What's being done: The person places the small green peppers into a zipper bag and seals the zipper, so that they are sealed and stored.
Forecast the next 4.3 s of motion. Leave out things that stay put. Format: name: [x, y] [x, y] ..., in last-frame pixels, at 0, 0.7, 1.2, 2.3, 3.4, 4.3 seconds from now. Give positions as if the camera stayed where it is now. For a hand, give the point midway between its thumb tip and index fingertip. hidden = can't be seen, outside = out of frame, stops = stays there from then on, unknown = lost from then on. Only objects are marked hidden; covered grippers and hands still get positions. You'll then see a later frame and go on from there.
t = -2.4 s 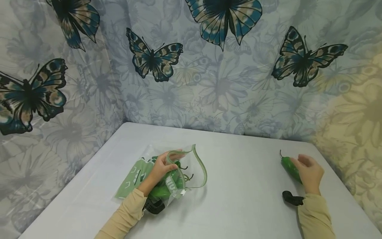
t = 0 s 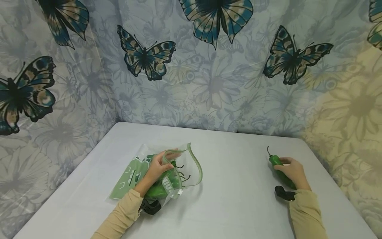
green pepper: [281, 169] [278, 163] [272, 158] [265, 158] [246, 158] [232, 156]
right hand: [284, 163] [285, 153] [282, 152] [272, 153] [258, 154] [245, 155]

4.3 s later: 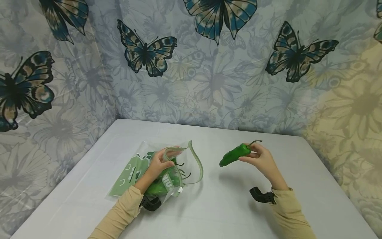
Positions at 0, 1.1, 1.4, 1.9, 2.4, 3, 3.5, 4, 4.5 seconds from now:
green pepper: [234, 155] [223, 158] [220, 160] [211, 158] [200, 160] [190, 154] [186, 158] [183, 160] [180, 161]
right hand: [247, 154] [238, 161] [232, 161] [222, 158] [212, 162] [200, 155] [195, 162] [194, 162] [192, 163]

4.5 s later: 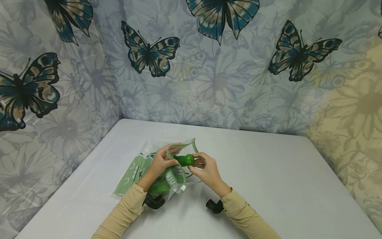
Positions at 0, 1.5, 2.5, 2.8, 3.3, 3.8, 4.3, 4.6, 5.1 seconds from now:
left hand: [184, 153] [185, 153] [187, 154] [187, 155] [191, 158] [200, 160] [208, 165] stops
right hand: [195, 162] [189, 164] [184, 163] [180, 167] [187, 166] [204, 169] [213, 170] [217, 170] [220, 170]

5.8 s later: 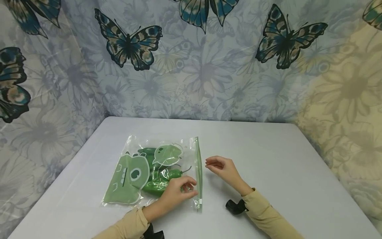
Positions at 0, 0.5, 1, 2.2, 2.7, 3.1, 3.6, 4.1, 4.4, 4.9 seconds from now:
left hand: [203, 190] [207, 200] stops
right hand: [212, 165] [209, 176] [197, 174] [202, 148] [208, 167] [207, 201] [205, 203] [206, 202] stops

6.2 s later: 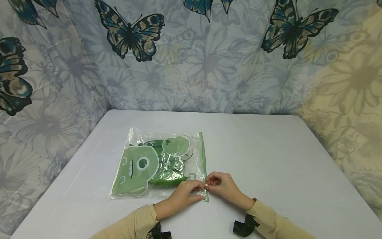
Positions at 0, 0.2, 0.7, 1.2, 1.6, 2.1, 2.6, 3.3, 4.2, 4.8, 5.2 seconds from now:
right hand: [211, 186] [212, 185] [211, 182] [211, 175] [210, 170] [209, 163] [209, 157] [209, 152] [210, 144] [210, 140] [211, 139]

